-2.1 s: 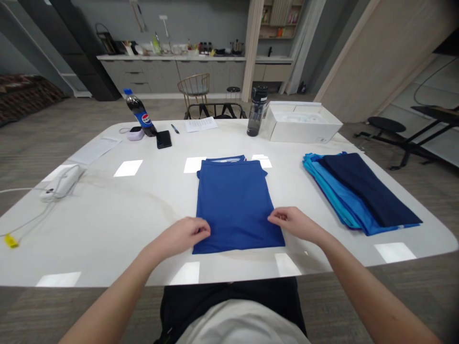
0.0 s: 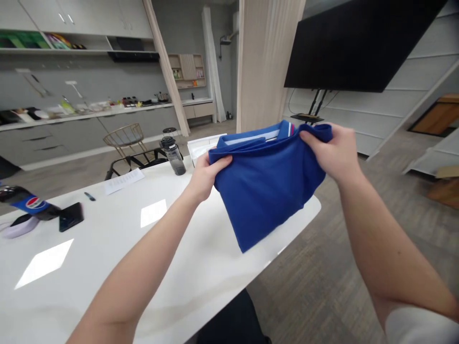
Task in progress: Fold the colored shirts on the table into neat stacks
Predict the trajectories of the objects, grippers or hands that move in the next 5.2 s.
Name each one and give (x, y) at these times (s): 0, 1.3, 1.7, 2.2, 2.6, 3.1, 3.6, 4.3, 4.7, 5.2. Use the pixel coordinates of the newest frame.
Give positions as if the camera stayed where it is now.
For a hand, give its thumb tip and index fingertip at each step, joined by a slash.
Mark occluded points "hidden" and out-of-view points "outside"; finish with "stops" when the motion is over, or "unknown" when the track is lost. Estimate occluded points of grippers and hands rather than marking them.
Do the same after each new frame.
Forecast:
royal blue polo shirt: (267, 182) (223, 212) (72, 283) outside outside (51, 263) (169, 246) (164, 269) (157, 274) (152, 275)
stack of folded navy, teal and purple shirts: hidden (186, 198) (64, 235) outside outside stops
right hand: (301, 133)/(302, 135) (234, 209)/(236, 200) (99, 277)/(103, 255) outside (79, 265)/(81, 268) (169, 201)/(172, 202) (177, 247)/(178, 240) (175, 219)/(176, 220) (147, 227)/(146, 225) (147, 218)/(147, 218)

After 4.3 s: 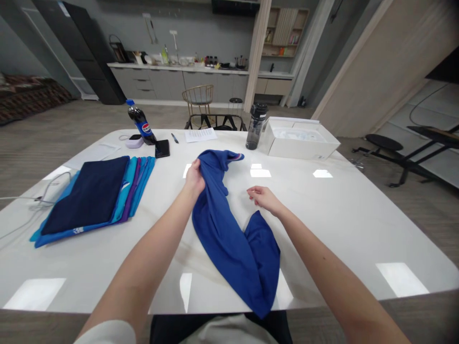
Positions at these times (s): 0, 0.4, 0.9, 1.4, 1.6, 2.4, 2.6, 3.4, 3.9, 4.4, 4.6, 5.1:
royal blue polo shirt: (226, 232) (221, 233) (218, 231) (210, 223) (208, 220) (230, 213) (230, 212) (229, 205) (231, 204) (233, 204) (236, 204) (224, 216)
left hand: (203, 159)/(206, 159) (197, 178)/(198, 172) (197, 164)/(199, 162) unknown
right hand: (247, 193)/(246, 194) (218, 187)/(217, 185) (220, 178)/(219, 179) (186, 178)/(190, 173) (196, 175)/(199, 174) (261, 173)/(268, 170) (259, 169)/(262, 169) (265, 183)/(264, 182) (258, 184)/(259, 178) (277, 195)/(275, 191) (246, 221)/(245, 217) (248, 246)/(244, 234)

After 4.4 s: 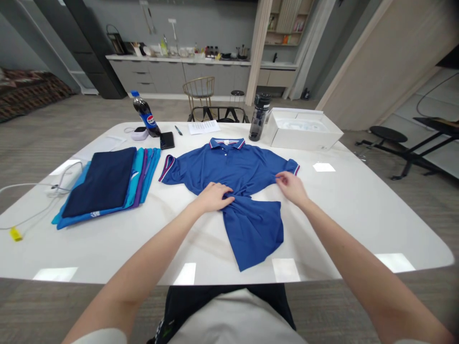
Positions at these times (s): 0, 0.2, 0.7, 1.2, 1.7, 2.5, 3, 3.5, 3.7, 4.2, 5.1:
royal blue polo shirt: (238, 191) (241, 190) (230, 199) (230, 207) (232, 212) (236, 211) (234, 207) (235, 197) (235, 196) (235, 193) (234, 205)
left hand: (232, 197)/(232, 193) (238, 208)/(243, 205) (216, 234)/(218, 223) (194, 259)/(194, 250) (201, 270)/(209, 267) (202, 172)/(197, 164) (197, 153)/(193, 155) (212, 145)/(207, 147) (216, 146)/(214, 146) (199, 148)/(192, 142) (213, 158)/(209, 153)
right hand: (281, 182)/(278, 179) (250, 206)/(249, 203) (253, 228)/(249, 218) (288, 239)/(291, 236) (285, 247)/(291, 253) (286, 168)/(293, 165) (303, 164)/(304, 167) (269, 149)/(273, 147) (260, 149)/(262, 150) (268, 147)/(274, 146) (254, 159)/(258, 155)

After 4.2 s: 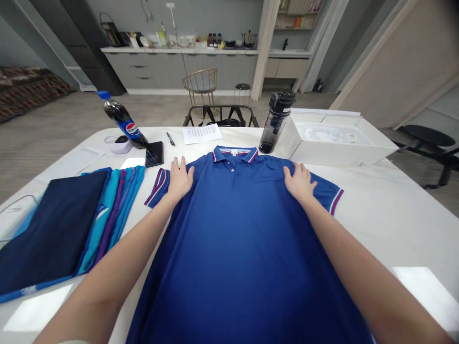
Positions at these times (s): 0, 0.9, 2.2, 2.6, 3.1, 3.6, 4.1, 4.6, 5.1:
royal blue polo shirt: (240, 239) (239, 255) (239, 255) (239, 255) (239, 255) (239, 255) (253, 237) (255, 235) (232, 244)
left hand: (193, 168)/(184, 158) (210, 182)/(206, 172) outside/(205, 339) outside/(206, 321) outside/(149, 310) (244, 231)/(252, 219) (276, 161)/(274, 159) (278, 156)/(278, 157) unknown
right hand: (285, 167)/(293, 163) (266, 184)/(271, 175) outside/(307, 315) outside/(314, 315) (323, 320)/(318, 283) (305, 228)/(301, 218) (335, 184)/(341, 183) (345, 178)/(347, 184) (254, 151)/(248, 149)

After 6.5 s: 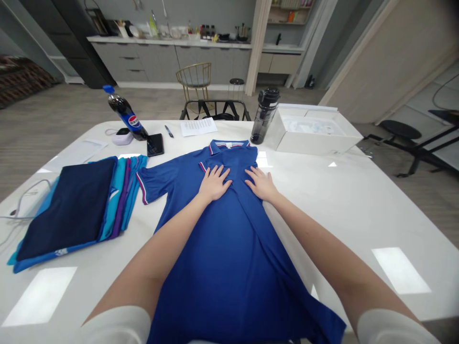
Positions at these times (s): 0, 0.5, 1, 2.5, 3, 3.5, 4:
royal blue polo shirt: (222, 231) (223, 246) (219, 274) (218, 228) (218, 225) (211, 224) (206, 219)
left hand: (231, 181)/(231, 170) (247, 218)/(252, 217) (242, 226)/(248, 222) (264, 228)/(261, 208) (277, 235)/(272, 211) (165, 169)/(167, 164) (152, 169)/(143, 174)
right hand: (246, 180)/(245, 172) (281, 280)/(293, 281) outside (260, 184)/(261, 182) (252, 149)/(254, 149) (197, 157)/(196, 154) (189, 155)/(189, 155)

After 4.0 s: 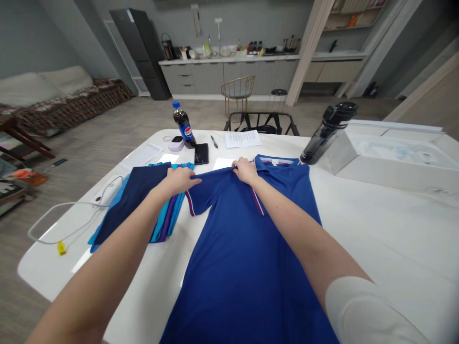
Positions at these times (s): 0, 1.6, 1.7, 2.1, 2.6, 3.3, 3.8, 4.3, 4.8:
royal blue polo shirt: (245, 244) (269, 248) (270, 246) (277, 247) (275, 261) (275, 261) (276, 257) (285, 280) (286, 270)
left hand: (200, 181)/(192, 185) (252, 166)/(251, 168) unknown
right hand: (233, 169)/(232, 168) (313, 191)/(311, 197) (319, 182)/(317, 187) (306, 174)/(307, 174) (291, 207)/(292, 195) (291, 224)/(290, 213) (267, 304)/(259, 292) (271, 332)/(264, 330) outside/(289, 340)

